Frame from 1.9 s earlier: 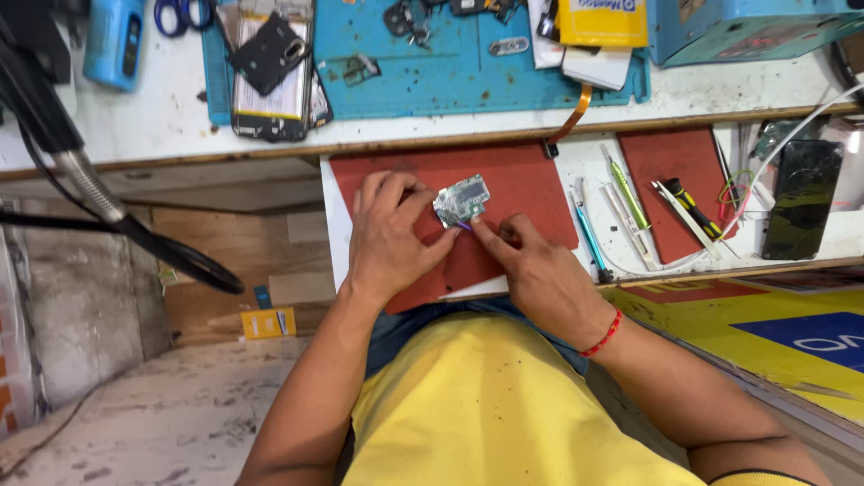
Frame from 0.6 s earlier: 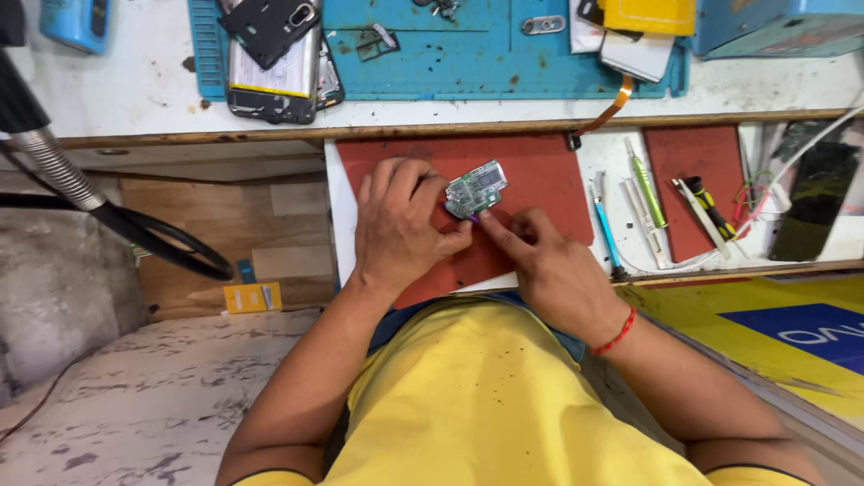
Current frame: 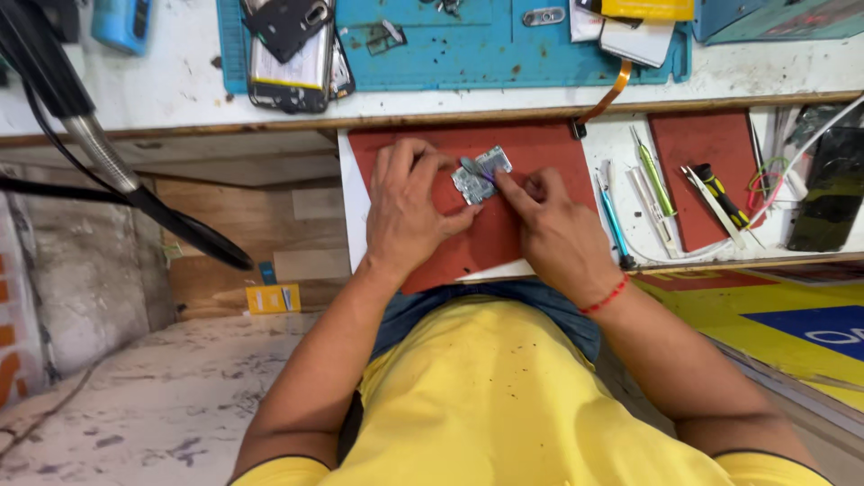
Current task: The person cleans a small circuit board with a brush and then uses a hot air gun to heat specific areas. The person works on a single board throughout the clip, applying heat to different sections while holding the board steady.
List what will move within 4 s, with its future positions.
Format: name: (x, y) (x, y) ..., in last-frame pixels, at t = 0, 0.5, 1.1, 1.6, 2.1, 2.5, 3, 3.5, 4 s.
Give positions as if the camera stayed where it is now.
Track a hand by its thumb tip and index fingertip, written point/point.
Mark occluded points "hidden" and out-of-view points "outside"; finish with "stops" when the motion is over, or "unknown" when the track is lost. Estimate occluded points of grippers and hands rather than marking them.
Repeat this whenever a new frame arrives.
small green circuit board: (482, 175) (491, 152) (489, 172) (500, 156) (494, 155) (490, 166) (497, 164) (501, 167) (496, 156)
small purple-handled brush: (483, 175) (523, 138) (489, 182) (501, 164) (521, 144) (495, 179) (512, 164) (525, 147) (480, 155)
left hand: (472, 200)/(450, 156) (480, 192)/(462, 158) (483, 197)/(465, 156) (482, 197)/(465, 150) (487, 191)/(461, 158) (487, 198)/(459, 159) (486, 186)/(470, 148) (486, 194)/(467, 149) (494, 194)/(475, 145)
right hand: (535, 215)/(500, 171) (562, 195)/(532, 145) (539, 220)/(499, 173) (541, 199)/(503, 157) (554, 196)/(527, 151) (539, 213)/(503, 173) (555, 210)/(517, 164) (561, 192)/(534, 150) (535, 204)/(496, 160)

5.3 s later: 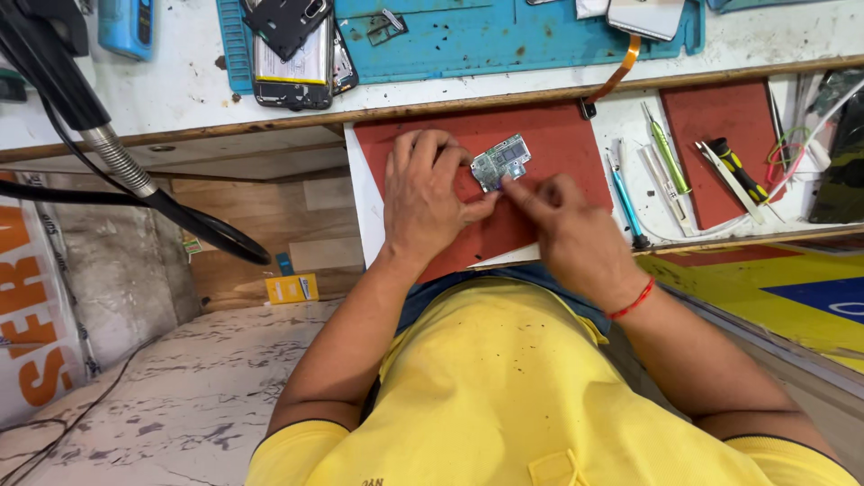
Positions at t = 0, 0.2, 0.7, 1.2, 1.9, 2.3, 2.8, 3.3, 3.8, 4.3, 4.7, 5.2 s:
small purple-handled brush: (497, 182) (496, 183) (509, 167) (510, 160) (515, 145) (508, 163) (519, 148) (493, 151) (519, 149) (501, 169) (523, 149) (522, 159)
left hand: (496, 189)/(471, 151) (499, 188)/(475, 151) (500, 184)/(474, 152) (504, 191)/(475, 157) (499, 189)/(474, 155) (494, 186)/(472, 155) (496, 186)/(474, 154) (491, 189)/(474, 140) (498, 179)/(481, 146) (500, 180)/(478, 140) (506, 180)/(473, 143) (510, 177)/(478, 146)
right hand: (548, 216)/(510, 178) (550, 215)/(508, 173) (561, 204)/(518, 165) (558, 204)/(517, 164) (555, 195)/(526, 154) (547, 205)/(516, 164) (562, 191)/(532, 151) (543, 201)/(507, 154) (564, 199)/(527, 155) (553, 208)/(511, 168) (563, 202)/(534, 155) (565, 208)/(533, 161)

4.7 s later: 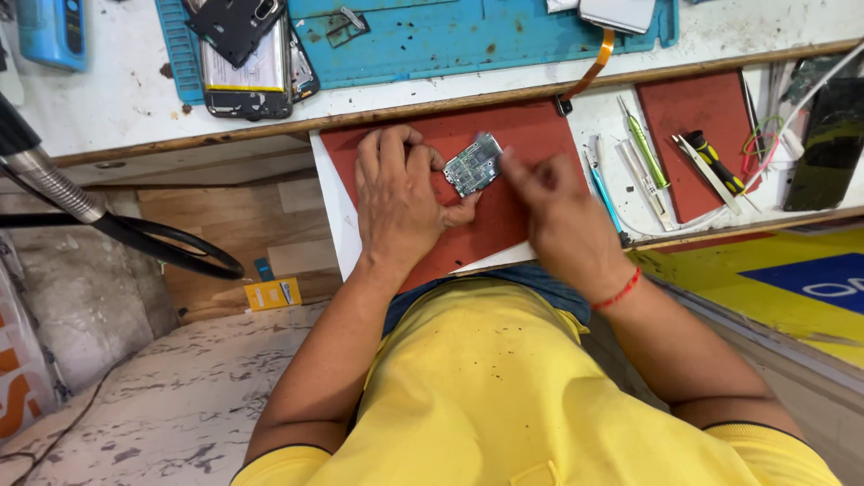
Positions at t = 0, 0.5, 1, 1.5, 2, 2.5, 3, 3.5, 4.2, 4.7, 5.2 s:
small purple-handled brush: (495, 151) (495, 160) (502, 153) (494, 155) (503, 155) (480, 145) (474, 167) (497, 164) (501, 139) (514, 154) (493, 164)
left hand: (478, 186)/(441, 150) (483, 182)/(446, 153) (490, 180)/(451, 154) (489, 188)/(455, 155) (483, 191)/(450, 161) (461, 194)/(432, 154) (463, 196)/(440, 146) (477, 190)/(455, 144) (481, 192)/(447, 150) (474, 189)/(450, 156) (484, 192)/(458, 154)
right hand: (540, 205)/(506, 158) (542, 210)/(508, 163) (547, 198)/(509, 156) (546, 197)/(507, 154) (551, 196)/(511, 155) (526, 193)/(487, 151) (520, 204)/(479, 159) (538, 202)/(504, 159) (536, 192)/(511, 145) (555, 206)/(521, 154) (545, 207)/(502, 167)

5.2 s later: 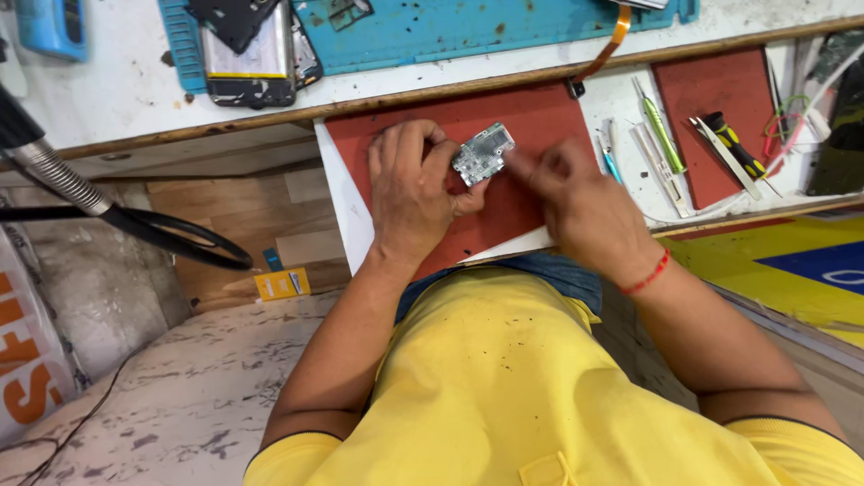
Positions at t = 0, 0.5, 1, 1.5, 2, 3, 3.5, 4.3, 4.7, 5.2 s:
small green circuit board: (483, 154) (487, 149) (494, 147) (482, 146) (479, 152) (474, 148) (475, 149) (495, 129) (473, 173) (487, 157)
small purple-handled brush: (498, 155) (488, 170) (498, 179) (495, 156) (510, 129) (501, 123) (501, 133) (489, 145) (489, 147) (497, 156)
left hand: (489, 183)/(461, 145) (486, 186)/(460, 144) (483, 187)/(451, 135) (477, 180)/(449, 142) (485, 183)/(449, 145) (485, 177)/(449, 140) (487, 178)/(452, 137) (477, 191)/(455, 157) (472, 198)/(448, 165) (481, 187)/(458, 154)
right hand: (552, 198)/(507, 158) (544, 202)/(500, 166) (558, 204)/(508, 167) (550, 198)/(503, 153) (557, 181)/(523, 133) (544, 176)/(513, 129) (546, 187)/(513, 139) (543, 189)/(507, 141) (533, 203)/(497, 161) (542, 198)/(509, 152)

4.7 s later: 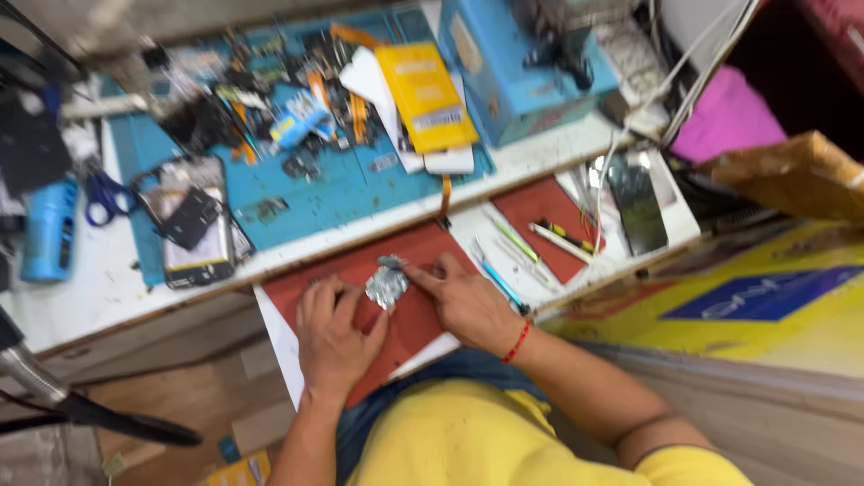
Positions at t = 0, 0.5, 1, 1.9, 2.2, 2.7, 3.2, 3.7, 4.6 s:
small green circuit board: (387, 286) (396, 272) (395, 268) (390, 267) (393, 269) (395, 266) (393, 265) stops
small purple-handled brush: (397, 265) (404, 271) (395, 283) (406, 256) (399, 277) (404, 274) (401, 279) (414, 261) (399, 271)
left hand: (390, 305)/(366, 283) (396, 295)/(373, 274) (400, 292)/(376, 271) (398, 290)/(372, 273) (394, 290)/(367, 272) (398, 290)/(369, 265) stops
right hand: (439, 300)/(406, 274) (445, 295)/(412, 266) (445, 295)/(406, 269) (449, 289)/(413, 260) (449, 287)/(409, 262) (450, 288)/(412, 264) (456, 302)/(414, 277) (453, 279)/(417, 254) (447, 284)/(410, 260)

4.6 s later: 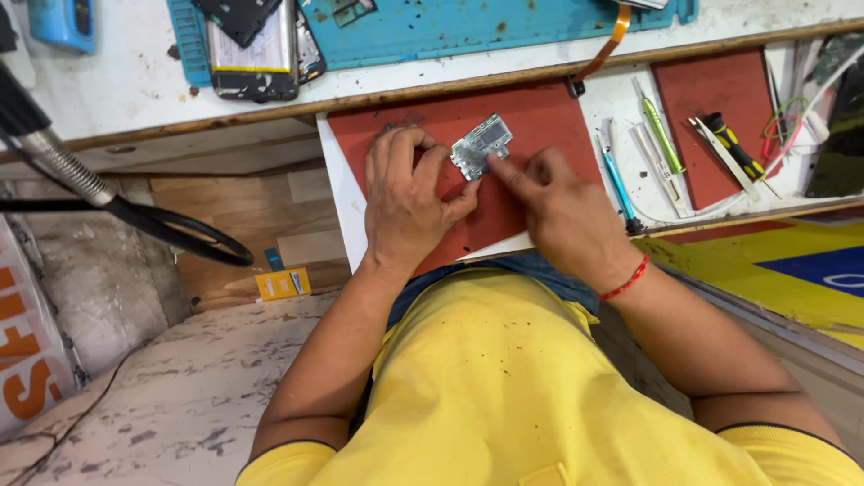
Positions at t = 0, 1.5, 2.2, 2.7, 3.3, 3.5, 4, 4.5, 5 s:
small green circuit board: (481, 146) (477, 154) (483, 154) (486, 153) (478, 155) (479, 152) (472, 147) (478, 153) (471, 167)
small purple-handled brush: (483, 161) (493, 140) (485, 157) (486, 178) (496, 134) (501, 125) (480, 164) (480, 172) (477, 162)
left hand: (479, 181)/(452, 147) (483, 181)/(452, 150) (482, 186)/(451, 151) (481, 184)/(454, 141) (475, 186)/(452, 150) (472, 189)/(444, 155) (470, 191)/(444, 152) (468, 191)/(440, 163) (473, 195)/(445, 163)
right hand: (540, 190)/(501, 149) (542, 181)/(503, 141) (540, 187)/(501, 146) (548, 199)/(506, 160) (543, 190)/(498, 151) (543, 183)/(502, 143) (529, 201)/(483, 158) (542, 199)/(498, 162) (524, 198)/(487, 159)

